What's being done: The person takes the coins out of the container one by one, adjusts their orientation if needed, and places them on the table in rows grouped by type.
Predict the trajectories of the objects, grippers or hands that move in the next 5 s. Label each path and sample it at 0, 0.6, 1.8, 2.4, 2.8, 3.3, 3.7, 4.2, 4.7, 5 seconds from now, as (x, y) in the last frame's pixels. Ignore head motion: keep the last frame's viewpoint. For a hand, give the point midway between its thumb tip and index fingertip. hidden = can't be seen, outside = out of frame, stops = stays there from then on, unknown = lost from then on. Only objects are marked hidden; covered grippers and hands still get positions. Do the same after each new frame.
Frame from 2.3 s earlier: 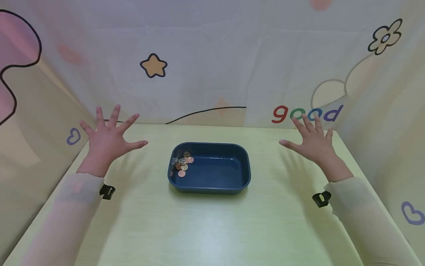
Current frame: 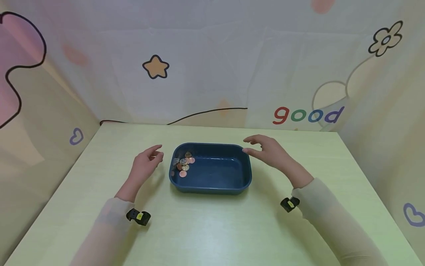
left hand: (168, 148) (175, 152) (179, 154) stops
right hand: (244, 145) (220, 146) (197, 153) (189, 156) stops

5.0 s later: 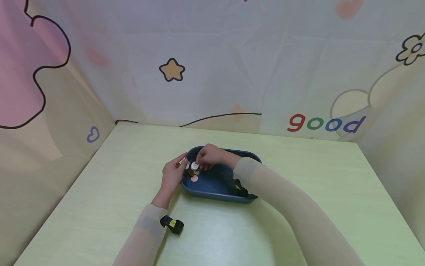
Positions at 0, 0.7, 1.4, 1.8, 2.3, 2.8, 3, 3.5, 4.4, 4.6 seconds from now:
silver coin: (195, 166) (211, 155) (245, 152) (264, 156) (270, 166) (269, 172) stops
right hand: (201, 162) (216, 152) (248, 150) (265, 153) (270, 163) (270, 168) stops

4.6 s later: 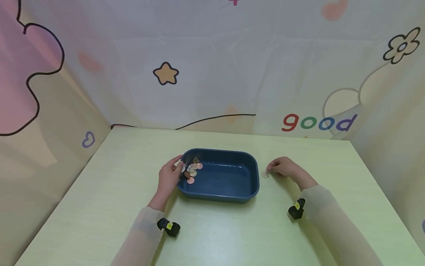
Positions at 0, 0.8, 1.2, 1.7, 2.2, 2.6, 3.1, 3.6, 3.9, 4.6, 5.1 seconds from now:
right hand: (266, 168) (263, 148) (243, 144) (219, 148) (204, 159) (198, 166) (192, 171) (193, 171) (194, 174) (194, 176) (195, 172)

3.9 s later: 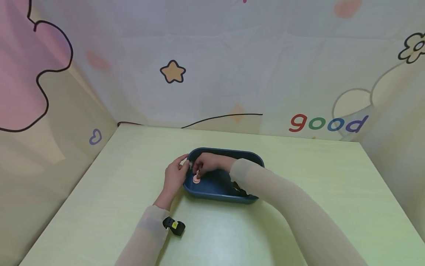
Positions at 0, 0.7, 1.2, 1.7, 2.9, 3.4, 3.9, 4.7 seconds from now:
copper coin: (197, 174) (196, 174) (196, 171) (197, 172) (246, 157) (269, 170) (273, 178) (274, 191)
right hand: (199, 173) (200, 175) (201, 172) (201, 167) (248, 154) (268, 167) (273, 174) (275, 185)

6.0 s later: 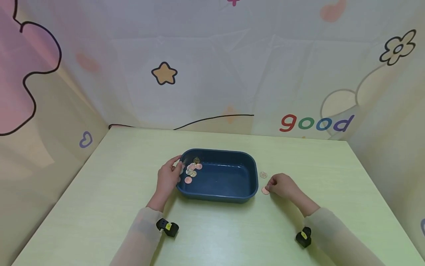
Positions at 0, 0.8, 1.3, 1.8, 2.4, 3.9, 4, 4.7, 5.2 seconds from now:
right hand: (266, 185) (267, 165) (264, 152) (250, 147) (223, 148) (193, 165) (193, 166) (193, 168) (194, 162)

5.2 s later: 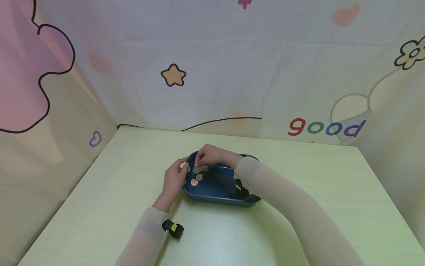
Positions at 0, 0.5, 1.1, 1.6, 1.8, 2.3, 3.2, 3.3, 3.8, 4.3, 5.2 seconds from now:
silver coin: (197, 169) (209, 156) (231, 155) (251, 157) (260, 159) (274, 169) (283, 180) stops
right hand: (200, 163) (211, 153) (233, 151) (252, 154) (260, 155) (272, 163) (282, 173) (282, 173) (283, 174) (284, 174) (282, 164)

